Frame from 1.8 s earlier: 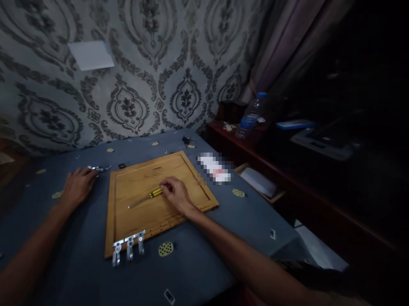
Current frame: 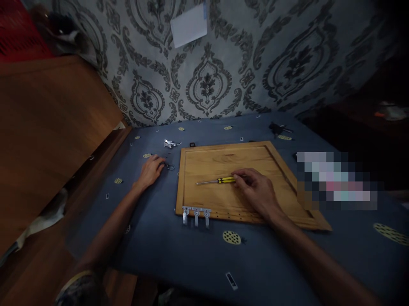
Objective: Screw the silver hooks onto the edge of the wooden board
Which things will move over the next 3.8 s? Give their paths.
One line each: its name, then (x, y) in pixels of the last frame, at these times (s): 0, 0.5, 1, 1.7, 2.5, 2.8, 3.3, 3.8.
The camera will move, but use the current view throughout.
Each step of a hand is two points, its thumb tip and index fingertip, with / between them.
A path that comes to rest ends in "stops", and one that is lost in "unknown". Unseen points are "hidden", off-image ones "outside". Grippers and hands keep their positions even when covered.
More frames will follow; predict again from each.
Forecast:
silver metal hook: (169, 167) (166, 165) (164, 163) (191, 171) (216, 188) (213, 187) (207, 192) (212, 186)
left hand: (162, 164)/(165, 163) (165, 167)/(164, 160) (162, 164)/(160, 160) (184, 176)/(183, 178) (208, 185)/(202, 191) (208, 183)/(202, 187) (201, 184)/(195, 191) (195, 180)/(193, 185)
right hand: (234, 175)/(230, 176) (230, 175)/(230, 172) (233, 174)/(231, 175) (223, 182)/(219, 177) (218, 192)/(211, 185) (216, 192)/(211, 192) (211, 201)/(213, 207) (212, 193)/(221, 200)

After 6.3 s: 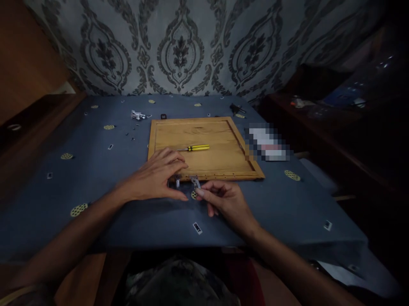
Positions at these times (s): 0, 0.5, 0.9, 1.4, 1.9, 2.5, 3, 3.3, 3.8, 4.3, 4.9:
silver metal hook: (196, 184) (192, 182) (188, 181) stops
left hand: (189, 201)/(189, 172) (187, 201)/(186, 179) (188, 197)/(186, 178) (185, 186)/(186, 180) (188, 190)/(186, 180) (184, 195)/(179, 174) (190, 196)/(181, 179) (190, 195)/(182, 179) (188, 191)/(182, 182) (188, 191)/(183, 181) (187, 190)/(185, 179)

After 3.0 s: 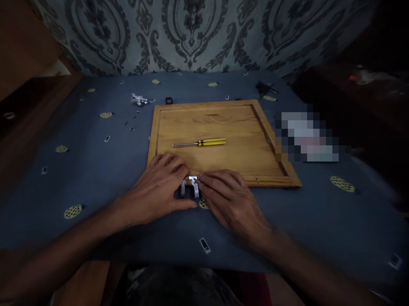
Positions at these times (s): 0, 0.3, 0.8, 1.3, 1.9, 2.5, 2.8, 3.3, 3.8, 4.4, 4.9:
left hand: (197, 204)/(186, 181) (197, 202)/(188, 182) (195, 196)/(188, 185) (195, 197)/(189, 184) (193, 196)/(191, 182) (195, 196)/(191, 183) (194, 196)/(191, 184) (196, 196)/(192, 183) (197, 196)/(192, 184) (196, 195)/(191, 184) (197, 201)/(190, 170)
right hand: (203, 191)/(188, 185) (203, 192)/(189, 184) (202, 191)/(192, 184) (210, 185)/(196, 178) (205, 191)/(194, 184) (206, 190)/(197, 183) (206, 190)/(196, 184) (205, 192)/(195, 187) (206, 192)/(196, 188) stops

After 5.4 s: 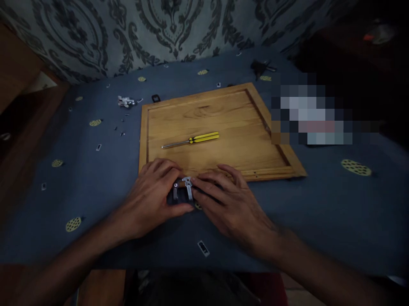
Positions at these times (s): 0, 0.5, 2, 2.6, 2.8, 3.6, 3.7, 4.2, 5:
left hand: (189, 203)/(182, 183) (190, 198)/(183, 184) (191, 199)/(186, 183) (191, 199)/(184, 186) (191, 199)/(183, 186) (187, 211)/(179, 179) (182, 212)/(177, 181) (177, 203)/(173, 185) (168, 199)/(164, 167)
right hand: (197, 194)/(191, 195) (197, 195)/(190, 195) (209, 189)/(194, 183) (204, 192)/(187, 183) (205, 193)/(188, 184) (208, 192)/(189, 189) stops

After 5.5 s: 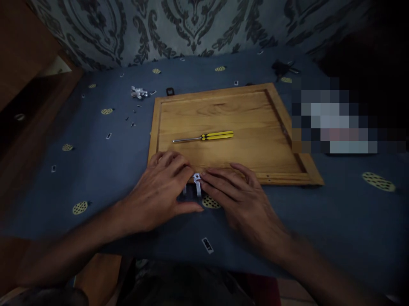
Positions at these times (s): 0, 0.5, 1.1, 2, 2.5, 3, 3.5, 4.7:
left hand: (201, 207)/(192, 180) (199, 196)/(195, 182) (202, 196)/(198, 180) (207, 193)/(199, 178) (201, 194)/(196, 180) (201, 197)/(195, 180) (201, 199)/(194, 181) (196, 195)/(196, 181)
right hand: (215, 191)/(197, 185) (219, 190)/(197, 184) (237, 184)/(213, 176) (231, 181)/(213, 177) (231, 180)/(215, 172) (234, 174)/(217, 165) (230, 176)/(210, 171) (230, 177)/(216, 174)

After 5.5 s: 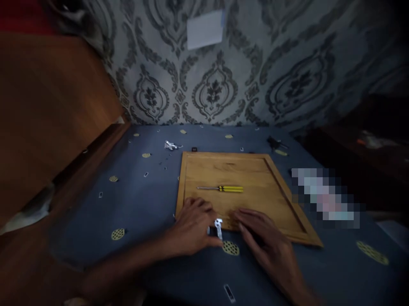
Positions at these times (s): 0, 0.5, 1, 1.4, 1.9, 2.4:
right hand: (243, 223)/(232, 211) (186, 184)/(185, 177) (164, 172)/(166, 166) (165, 168)/(167, 162) (168, 158)/(170, 153) (167, 160)/(169, 155)

